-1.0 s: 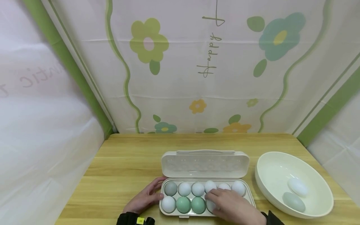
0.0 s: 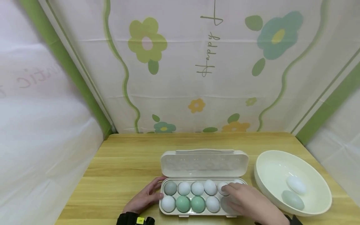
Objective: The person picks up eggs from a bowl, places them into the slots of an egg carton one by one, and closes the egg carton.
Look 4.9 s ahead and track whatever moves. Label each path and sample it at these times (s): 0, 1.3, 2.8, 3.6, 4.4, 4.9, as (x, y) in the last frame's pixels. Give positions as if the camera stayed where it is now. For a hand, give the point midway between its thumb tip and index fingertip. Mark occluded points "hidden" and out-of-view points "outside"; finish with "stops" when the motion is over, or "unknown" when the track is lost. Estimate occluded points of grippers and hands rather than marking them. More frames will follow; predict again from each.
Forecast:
white egg: (296, 185) hidden (293, 181) (285, 174) (275, 176) (262, 183)
right hand: (226, 200) (277, 176) (293, 182) (284, 176) (273, 180) (261, 184)

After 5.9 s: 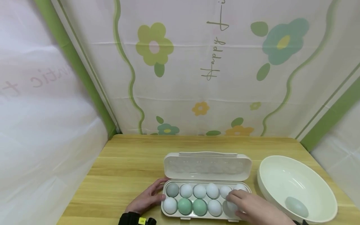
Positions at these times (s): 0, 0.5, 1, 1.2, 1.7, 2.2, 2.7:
right hand: (231, 210) (226, 215) (227, 214) (227, 215) (233, 212) (256, 206) (271, 203)

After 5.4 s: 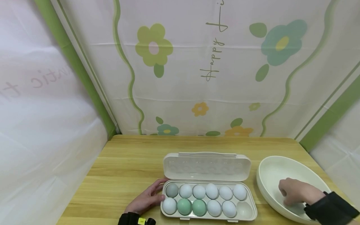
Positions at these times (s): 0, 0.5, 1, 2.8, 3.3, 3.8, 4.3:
gray-green egg: hidden (285, 194) (283, 191) (248, 203) (245, 207) stops

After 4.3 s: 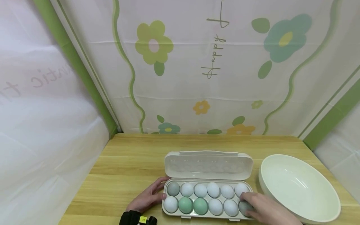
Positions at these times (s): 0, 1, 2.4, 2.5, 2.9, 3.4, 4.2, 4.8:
white plastic egg carton with hinged lid: (209, 185) (209, 185) (209, 185) (209, 185) (209, 185) (209, 186) (209, 190) (209, 195)
right hand: (244, 212) (244, 201) (246, 168) (245, 166) (242, 162) (238, 166) (240, 177) (243, 196)

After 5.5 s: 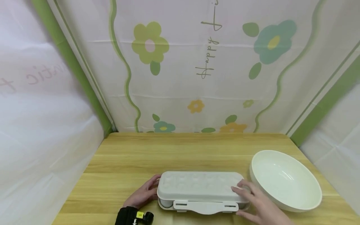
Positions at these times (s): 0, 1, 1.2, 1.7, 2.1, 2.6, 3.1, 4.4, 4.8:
left hand: (164, 184) (164, 184) (164, 184) (166, 183) (166, 182) (171, 184) (178, 189) (186, 203) (185, 202)
right hand: (235, 203) (230, 210) stops

